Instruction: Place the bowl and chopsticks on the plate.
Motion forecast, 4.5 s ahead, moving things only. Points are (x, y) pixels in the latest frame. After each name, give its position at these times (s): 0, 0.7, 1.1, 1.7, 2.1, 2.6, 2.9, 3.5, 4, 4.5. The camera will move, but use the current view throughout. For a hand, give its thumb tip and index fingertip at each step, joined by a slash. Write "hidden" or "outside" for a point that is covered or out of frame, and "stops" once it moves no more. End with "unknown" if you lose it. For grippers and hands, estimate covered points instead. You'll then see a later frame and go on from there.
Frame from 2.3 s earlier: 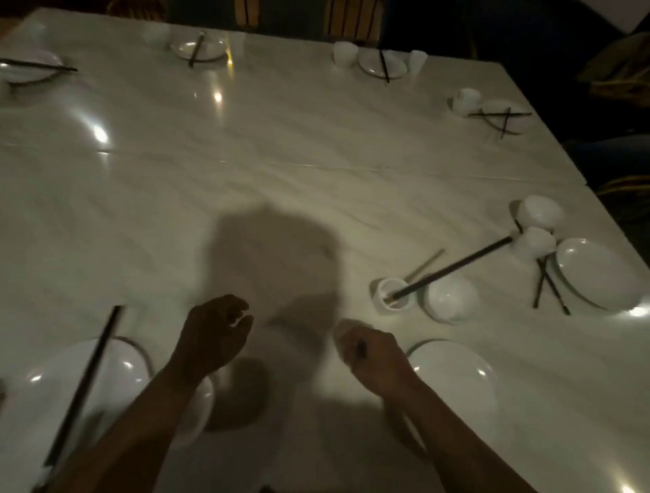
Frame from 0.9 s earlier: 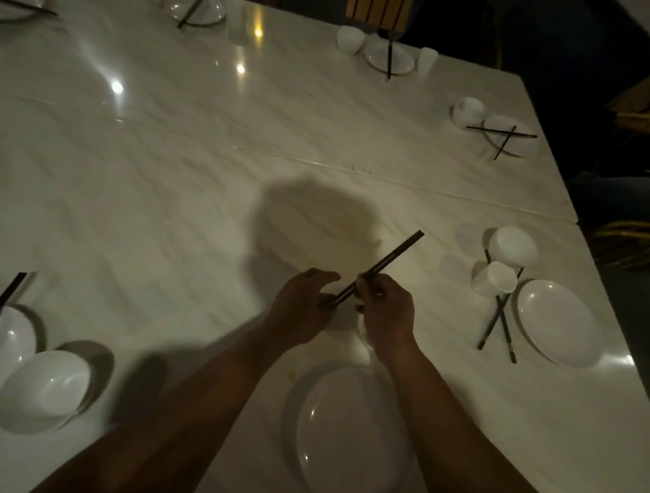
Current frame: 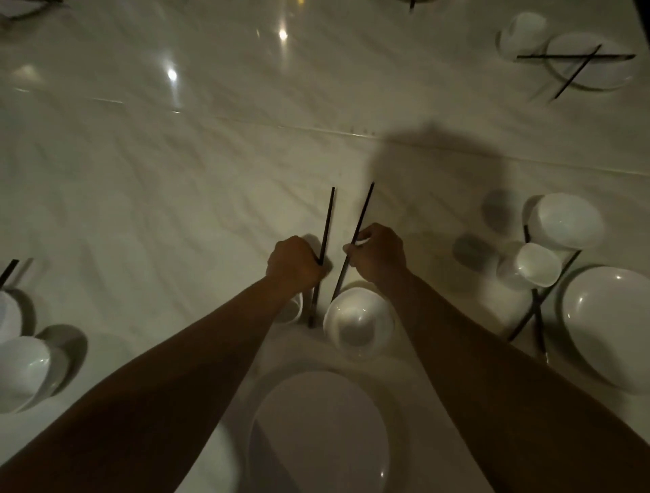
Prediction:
small white cup: (289, 308) (289, 308) (275, 318) (229, 420) (221, 436) (217, 439) (216, 446) (213, 455) (212, 461) (212, 461)
white bowl: (359, 321) (359, 321) (351, 321) (425, 451) outside outside outside outside outside outside
black chopstick: (353, 241) (349, 255) (346, 266) stops
left hand: (334, 264)/(313, 266) (314, 307)/(312, 271) (270, 343)/(286, 297) (214, 454)/(236, 405) (213, 482)/(229, 411) (217, 486)/(216, 413) outside/(217, 418) outside/(217, 423) outside/(236, 415) (296, 284)/(293, 281)
right hand: (343, 244)/(356, 240) (346, 276)/(353, 259) (340, 366)/(350, 286) outside/(436, 401) outside/(425, 448) outside/(443, 443) outside/(443, 448) outside/(439, 446) (398, 464)/(426, 402) (356, 291)/(358, 293)

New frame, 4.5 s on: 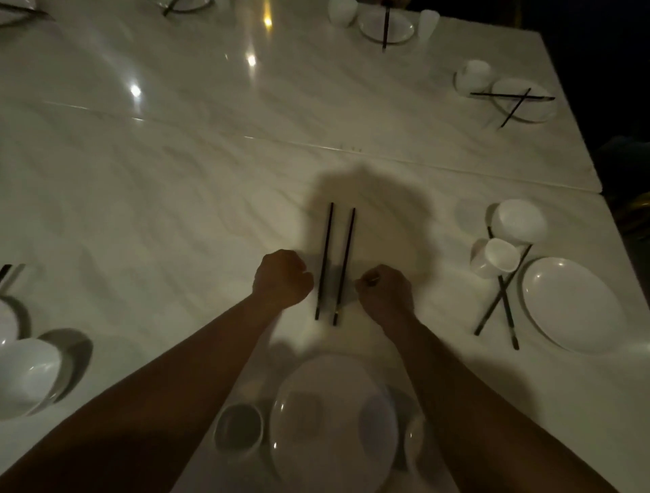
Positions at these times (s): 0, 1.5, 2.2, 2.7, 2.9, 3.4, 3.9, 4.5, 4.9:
black chopstick: (325, 261) (329, 420) (332, 418) stops
black chopstick: (344, 266) (386, 400) (372, 424) (342, 416) (343, 415) (340, 417) stops
left hand: (307, 277)/(303, 275) (332, 427)/(321, 435) (349, 429)/(326, 423) (304, 382)/(303, 377) (289, 387)/(295, 380) (284, 391)/(289, 379) (280, 395)/(284, 389) (282, 389)/(280, 391) (282, 379)/(281, 381)
right hand: (360, 282)/(362, 283) (379, 414)/(385, 408) (365, 438)/(369, 436) (339, 429)/(342, 427) (339, 426)/(344, 424) (328, 436)/(349, 416) (325, 438)/(342, 429) (324, 435)/(341, 426) (326, 429)/(345, 421)

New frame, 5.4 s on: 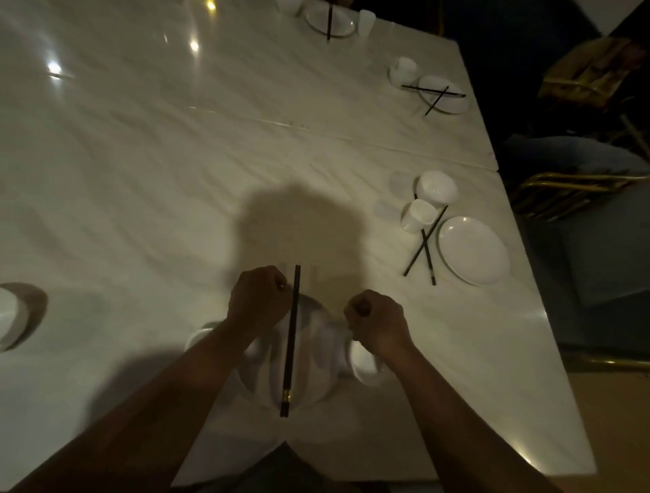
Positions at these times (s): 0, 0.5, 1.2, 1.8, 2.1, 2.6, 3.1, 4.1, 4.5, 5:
small white cup: (418, 215) (418, 215) (418, 215) (418, 215) (418, 215) (418, 215) (418, 214) (485, 295) (497, 302) (503, 305)
white bowl: (436, 188) (436, 188) (436, 188) (436, 188) (436, 188) (436, 188) (435, 192) (432, 194) (462, 199) (466, 205)
left hand: (285, 285)/(285, 288) (375, 278)/(370, 274) (449, 309)/(433, 296) (460, 316)/(441, 299) (491, 332)/(466, 316) (491, 278)/(466, 265) (451, 221)/(421, 202) (509, 283)/(486, 280) (523, 291)/(500, 289) (530, 293)/(504, 294)
right hand: (348, 309)/(350, 310) (433, 298)/(432, 301) (527, 311)/(519, 305) (527, 284)/(517, 275) (532, 271)/(520, 266) (518, 229)/(502, 222) (463, 204)/(436, 177) (464, 203)/(429, 179) (495, 207)/(459, 185) (500, 211)/(465, 192)

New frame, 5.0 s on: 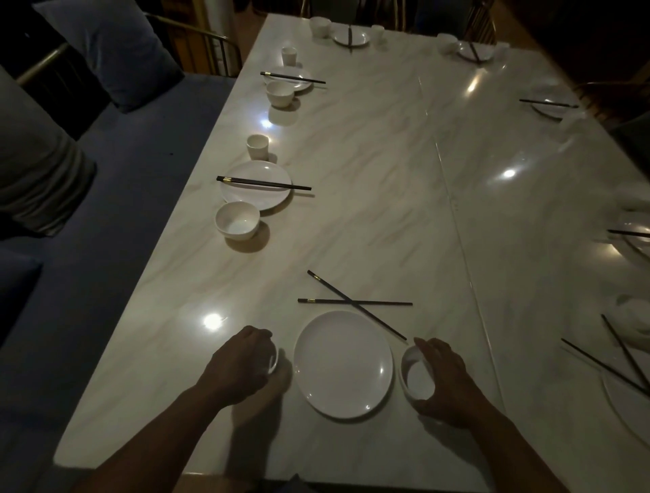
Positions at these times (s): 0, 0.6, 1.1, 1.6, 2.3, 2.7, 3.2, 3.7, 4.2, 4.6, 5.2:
black chopstick: (356, 305) (356, 305) (356, 305) (341, 291) (296, 258) (306, 289) (341, 349) (342, 355) (342, 352) stops
black chopstick: (354, 302) (354, 302) (354, 302) (354, 302) (356, 306) (379, 277) (446, 269) (387, 314) (359, 355) (352, 358) (347, 356)
left hand: (273, 376)/(272, 330) (276, 376)/(278, 333) (308, 318)/(301, 296) (336, 287)/(349, 275) (297, 259)/(299, 254) (313, 290)/(309, 287) (344, 353)/(342, 346) (348, 360)/(342, 354) (342, 347)/(334, 352) (316, 324)/(312, 315) (301, 328)/(300, 317)
right hand: (409, 404)/(419, 335) (410, 406)/(417, 333) (395, 320)/(394, 312) (390, 299)/(383, 296) (370, 299)/(367, 296) (390, 271)/(387, 269) (449, 266)/(455, 255) (384, 317)/(394, 287) (356, 354)/(363, 340) (351, 360)/(352, 352) (337, 359)/(350, 353)

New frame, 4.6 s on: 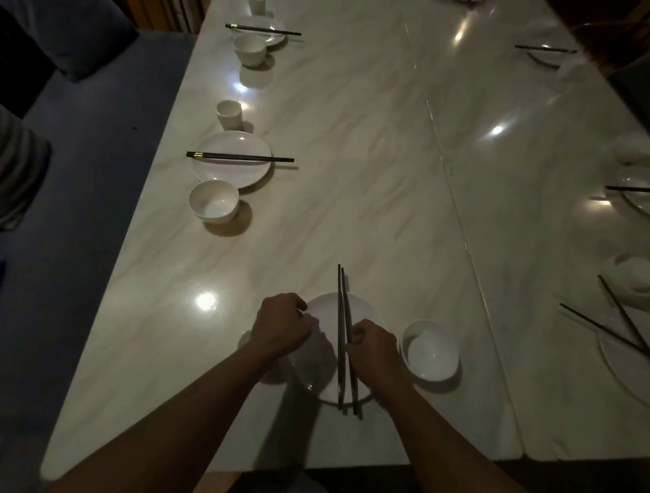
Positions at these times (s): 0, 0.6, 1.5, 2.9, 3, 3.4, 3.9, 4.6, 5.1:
black chopstick: (349, 341) (344, 339) (343, 340) (370, 333) stops
black chopstick: (626, 314) (626, 314) (626, 314) (626, 314) (626, 314) (626, 314) (626, 314) (599, 348) (557, 295)
black chopstick: (607, 329) (607, 329) (607, 329) (607, 329) (607, 329) (607, 329) (607, 329) (615, 341) (577, 281)
left hand: (309, 311)/(304, 301) (293, 317)/(291, 304) (282, 323)/(284, 315) (534, 307)/(522, 297) (550, 311)/(537, 301) (595, 338)/(578, 330) (635, 329)/(631, 343) (616, 331)/(622, 331) (579, 286)/(565, 278)
right hand: (349, 344)/(350, 336) (334, 345)/(347, 337) (336, 341)/(349, 334) (646, 334)/(638, 332) outside outside outside/(647, 335) (641, 353)/(634, 342) (597, 285)/(590, 276)

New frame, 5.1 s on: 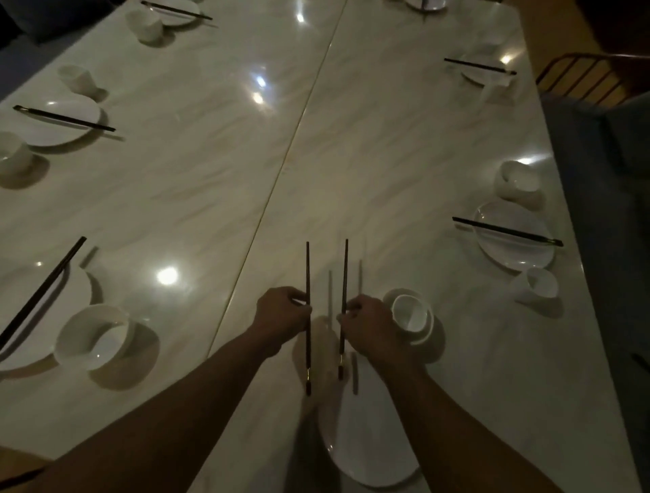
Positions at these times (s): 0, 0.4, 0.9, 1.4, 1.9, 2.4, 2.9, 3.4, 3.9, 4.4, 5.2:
small white cup: (409, 313) (409, 313) (409, 313) (409, 313) (349, 321) (295, 383) (289, 409) stops
white bowl: (411, 325) (411, 325) (411, 325) (411, 325) (395, 315) (438, 339) (458, 426) (463, 447) (465, 447) (466, 448) hidden
black chopstick: (308, 318) (321, 294) stops
black chopstick: (343, 309) (341, 293) stops
left hand: (311, 311)/(307, 299) (323, 286)/(321, 278) (360, 282)/(357, 268) (418, 336)/(419, 293) (362, 350)/(355, 296) (303, 415)/(303, 360) (292, 446)/(296, 387) (290, 443)/(296, 383) (287, 441)/(296, 381) (296, 447)/(299, 373) (280, 370)/(265, 344)
right hand: (338, 315)/(344, 304) (336, 293)/(342, 290) (406, 278)/(402, 272) (438, 321)/(444, 293) (383, 348)/(398, 283) (426, 371)/(444, 307) (452, 475)/(468, 388) (456, 492)/(475, 408) (457, 492)/(475, 407) outside/(473, 405) (339, 302)/(349, 300)

